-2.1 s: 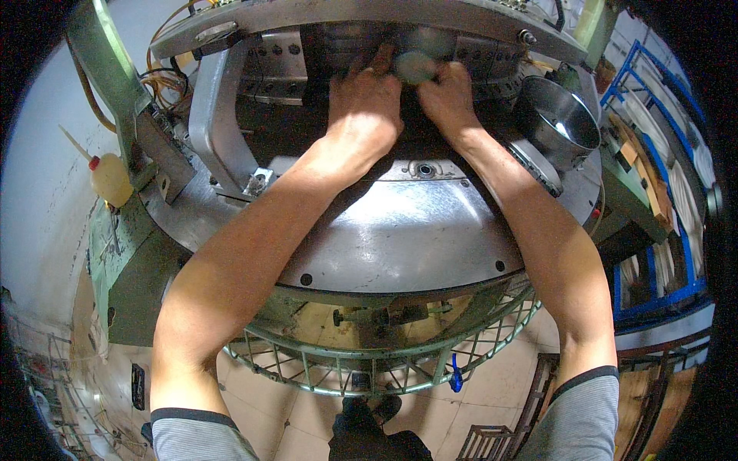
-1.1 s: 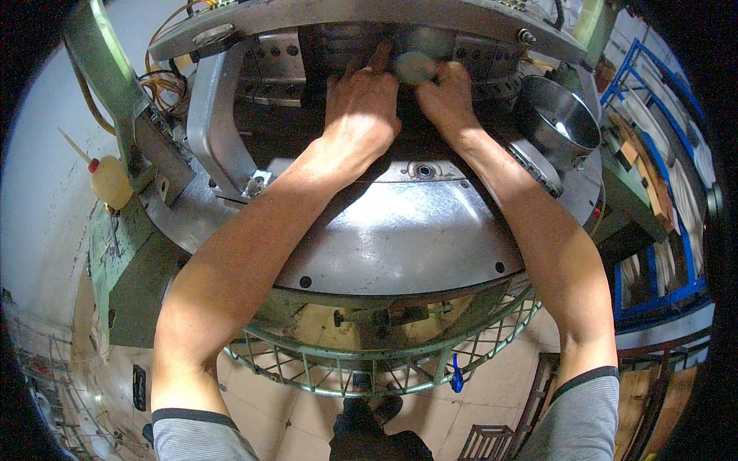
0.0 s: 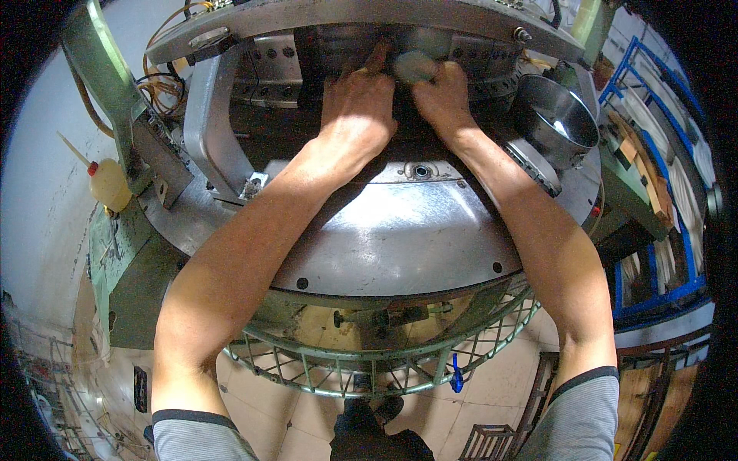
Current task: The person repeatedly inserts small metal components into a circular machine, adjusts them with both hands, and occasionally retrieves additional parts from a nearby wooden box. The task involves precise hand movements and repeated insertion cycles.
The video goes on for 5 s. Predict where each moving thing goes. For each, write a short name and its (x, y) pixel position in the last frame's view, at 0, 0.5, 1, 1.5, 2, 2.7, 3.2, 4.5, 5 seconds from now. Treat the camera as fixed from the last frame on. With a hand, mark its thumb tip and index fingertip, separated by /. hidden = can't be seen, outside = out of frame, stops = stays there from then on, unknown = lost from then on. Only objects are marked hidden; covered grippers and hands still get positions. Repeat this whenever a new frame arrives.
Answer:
thin flat metal knitting needle: hidden (391, 84) (392, 109) (398, 81) hidden hidden hidden hidden hidden
left hand: (382, 109)/(385, 86) (384, 58)/(363, 46) (384, 62)/(377, 54) (371, 87)/(384, 59) (372, 104)/(373, 98) (383, 111)/(382, 85) (382, 116)/(380, 85) (377, 110)/(382, 87) (375, 108)/(382, 86)
right hand: (410, 76)/(402, 68) (395, 81)/(386, 75) (383, 82)/(382, 87) (407, 65)/(409, 62) (402, 75)/(398, 68) (412, 80)/(401, 69) stops

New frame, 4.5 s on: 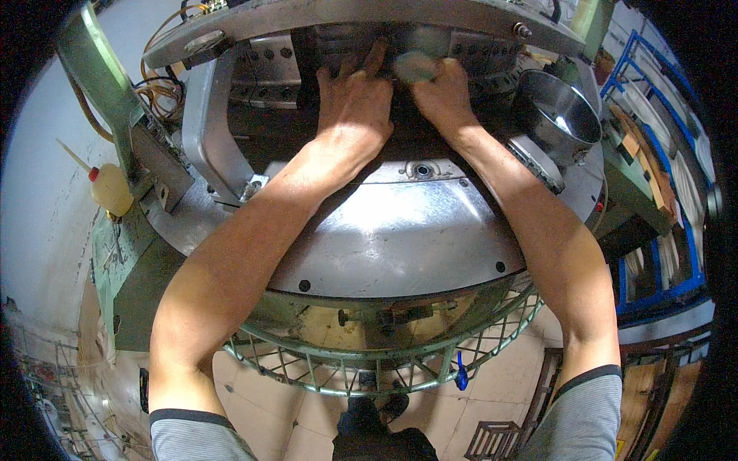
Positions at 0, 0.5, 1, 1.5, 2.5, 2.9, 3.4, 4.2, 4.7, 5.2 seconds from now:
left hand: (376, 109)/(381, 86) (375, 106)/(381, 85) (376, 108)/(381, 88) (375, 106)/(382, 88) (375, 108)/(380, 89) (374, 103)/(382, 86) (373, 103)/(382, 85) (369, 102)/(387, 62) (377, 96)/(385, 80) (362, 75)/(377, 56)
right hand: (410, 76)/(401, 67) (410, 76)/(400, 65) (411, 78)/(400, 66) (410, 77)/(398, 66) (411, 77)/(401, 66) (411, 77)/(404, 68) (411, 78)/(406, 69) (410, 77)/(406, 69) (410, 75)/(408, 68) (390, 71)/(398, 68)

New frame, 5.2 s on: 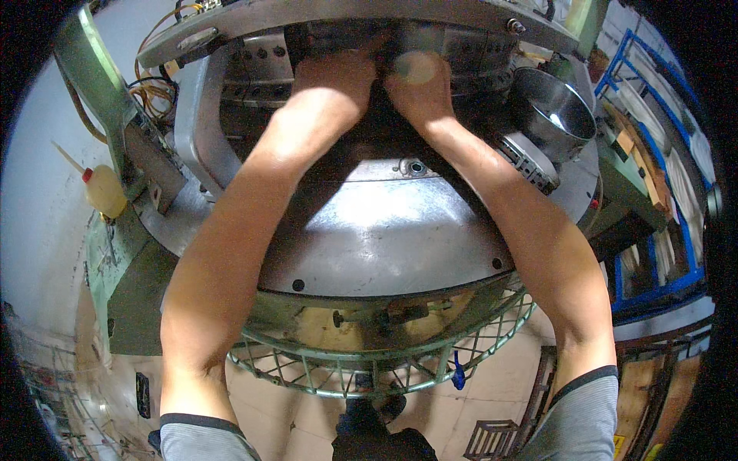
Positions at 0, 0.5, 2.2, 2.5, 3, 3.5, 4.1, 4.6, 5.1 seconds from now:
left hand: (355, 74)/(370, 55) (339, 83)/(378, 42) (316, 114)/(333, 92) (309, 196)/(312, 174) (313, 204)/(323, 179) (317, 198)/(328, 176) (319, 201)/(328, 180) (323, 195)/(324, 180) (326, 195)/(325, 181)
right hand: (383, 70)/(392, 67) (379, 82)/(379, 86) (392, 41)/(403, 31) (379, 41)/(379, 39) (386, 15)/(381, 20) (377, 18)/(375, 24) (385, 25)/(384, 28) (374, 40)/(373, 34) (397, 26)/(395, 26)

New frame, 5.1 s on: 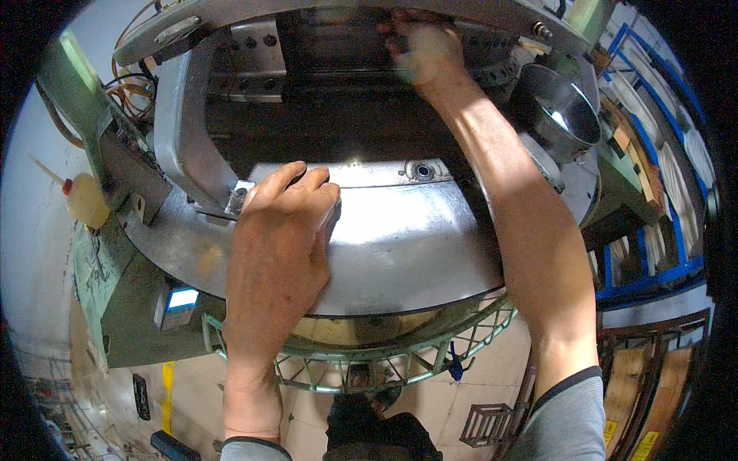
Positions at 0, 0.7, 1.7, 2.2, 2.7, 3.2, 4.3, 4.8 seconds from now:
thin flat metal knitting needle: hidden hidden (615, 131) (639, 134) (648, 176) (602, 177) (462, 184) (447, 187)
left hand: (327, 203)/(325, 186) (306, 215)/(316, 189) (619, 142)/(618, 128) (634, 133)/(628, 124) (646, 194)/(641, 188) (619, 165)/(616, 126) (478, 173)/(443, 150) (449, 157)/(413, 117)
right hand: (398, 14)/(396, 14) (447, 148)/(452, 138) (619, 135)/(617, 130) (650, 136)/(649, 132) (653, 174)/(646, 175) (589, 190)/(587, 169) (473, 207)/(465, 193) (446, 194)/(441, 207)

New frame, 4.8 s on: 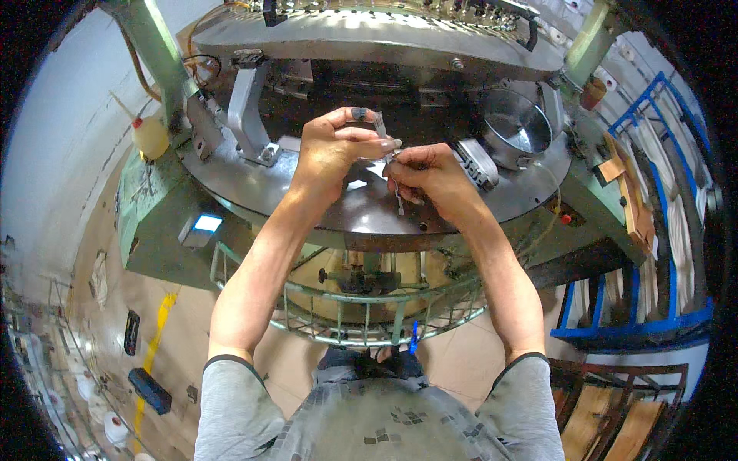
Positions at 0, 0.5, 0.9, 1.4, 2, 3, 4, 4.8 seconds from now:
thin flat metal knitting needle: (390, 164) (376, 150) (380, 99) (398, 88) stops
left hand: (388, 144)/(376, 120) (367, 99)/(341, 80) (379, 82)/(379, 71) (376, 111)/(392, 85) (379, 113)/(392, 86) (377, 112)/(389, 94) stops
right hand: (389, 169)/(387, 177) (374, 152)/(375, 161) (377, 101)/(377, 104) (408, 90)/(407, 79) (409, 89)/(406, 76) (407, 89)/(406, 79) (412, 86)/(410, 79) (413, 85)/(411, 79)

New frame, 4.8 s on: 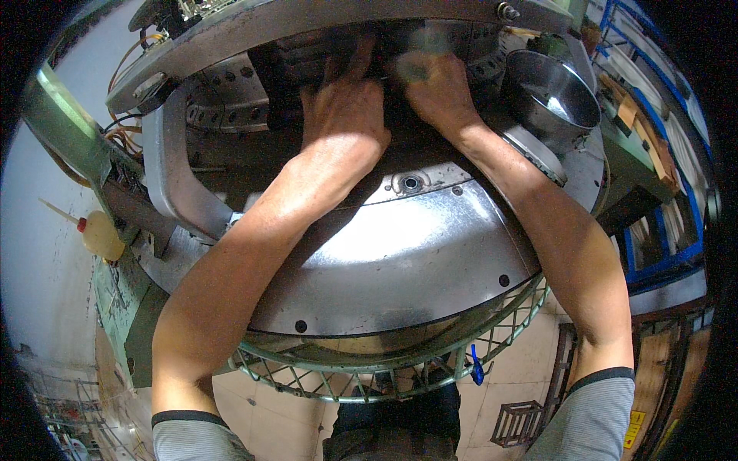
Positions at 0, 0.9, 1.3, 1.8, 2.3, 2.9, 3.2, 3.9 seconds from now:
left hand: (371, 118)/(376, 89) (370, 118)/(371, 89) (368, 118)/(370, 90) (368, 114)/(370, 88) (369, 120)/(368, 91) (370, 120)/(369, 90) (370, 118)/(371, 87) (355, 91)/(353, 73)
right hand: (407, 70)/(401, 64) (403, 72)/(398, 65) (404, 73)/(399, 64) (401, 73)/(398, 64) (395, 70)/(397, 66) (397, 69)/(398, 65) (398, 72)/(400, 67) (380, 80)/(389, 72)

